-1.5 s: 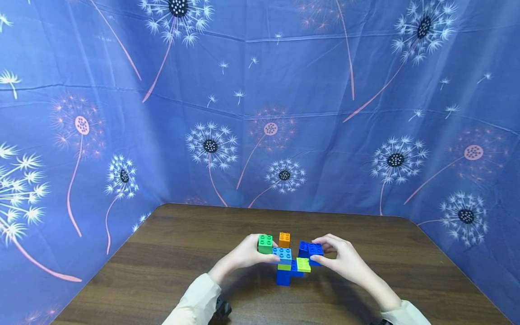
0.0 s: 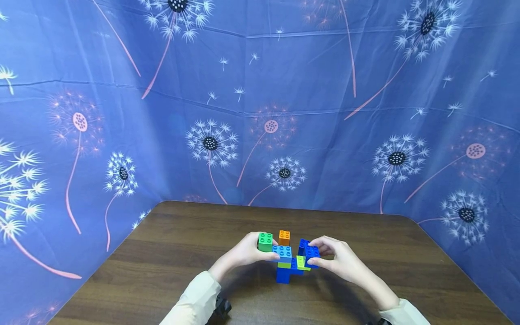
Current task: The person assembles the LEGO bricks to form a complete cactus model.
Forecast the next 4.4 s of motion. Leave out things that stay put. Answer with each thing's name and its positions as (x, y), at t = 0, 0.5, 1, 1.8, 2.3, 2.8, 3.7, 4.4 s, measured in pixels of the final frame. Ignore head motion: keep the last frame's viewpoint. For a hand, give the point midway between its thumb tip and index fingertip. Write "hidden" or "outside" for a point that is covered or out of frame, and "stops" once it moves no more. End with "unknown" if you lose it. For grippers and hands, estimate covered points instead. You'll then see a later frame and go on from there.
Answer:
right hand: (314, 255) (314, 256) (314, 256) (314, 256) (318, 254) (325, 255) (318, 246) (310, 246)

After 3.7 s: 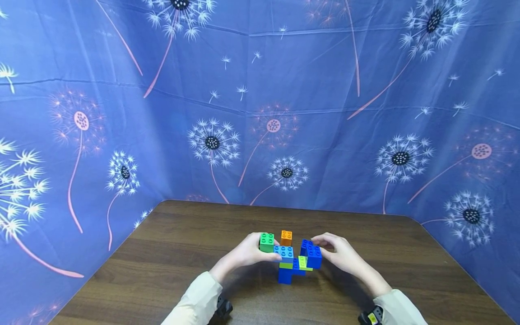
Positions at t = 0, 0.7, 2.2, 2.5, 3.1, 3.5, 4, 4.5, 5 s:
dark blue square brick: (305, 246) (305, 246) (309, 248) (312, 245) (313, 241) (311, 238) (308, 235) (303, 235) (300, 236)
right hand: (320, 247) (312, 246) (316, 253) (319, 249) (319, 240) (317, 236) (314, 233) (308, 233) (306, 234)

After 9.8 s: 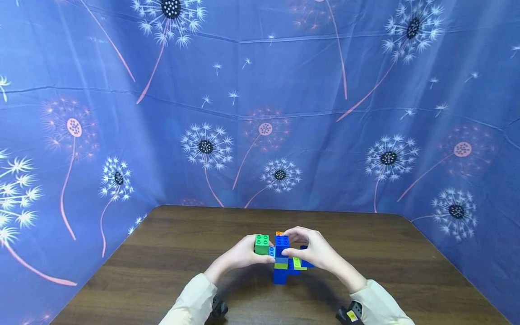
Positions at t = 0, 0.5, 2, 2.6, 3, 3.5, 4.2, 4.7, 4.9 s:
right hand: (287, 246) (286, 245) (297, 236) (294, 230) (292, 229) (292, 227) (290, 230) (289, 235) (287, 236)

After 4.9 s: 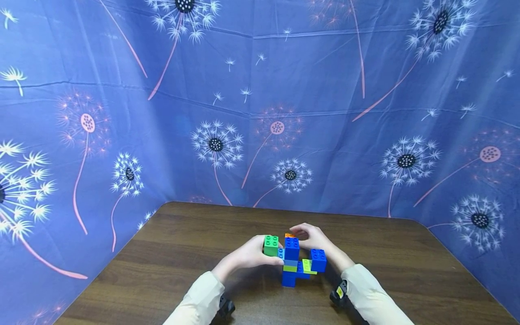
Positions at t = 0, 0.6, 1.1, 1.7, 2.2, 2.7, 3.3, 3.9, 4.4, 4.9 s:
orange square brick: (289, 236) (291, 236) (294, 238) (299, 241) (300, 237) (301, 234) (302, 233) (303, 230) stops
right hand: (297, 239) (298, 244) (299, 247) (301, 246) (303, 239) (306, 235) (306, 232) (307, 228) stops

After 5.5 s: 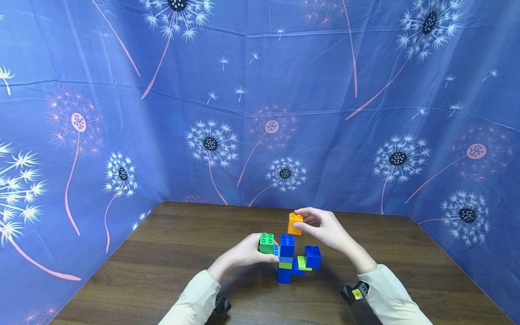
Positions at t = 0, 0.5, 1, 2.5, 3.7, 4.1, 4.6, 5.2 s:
orange square brick: (295, 224) (293, 225) (290, 228) (289, 232) stops
right hand: (300, 221) (297, 223) (295, 227) (293, 231) stops

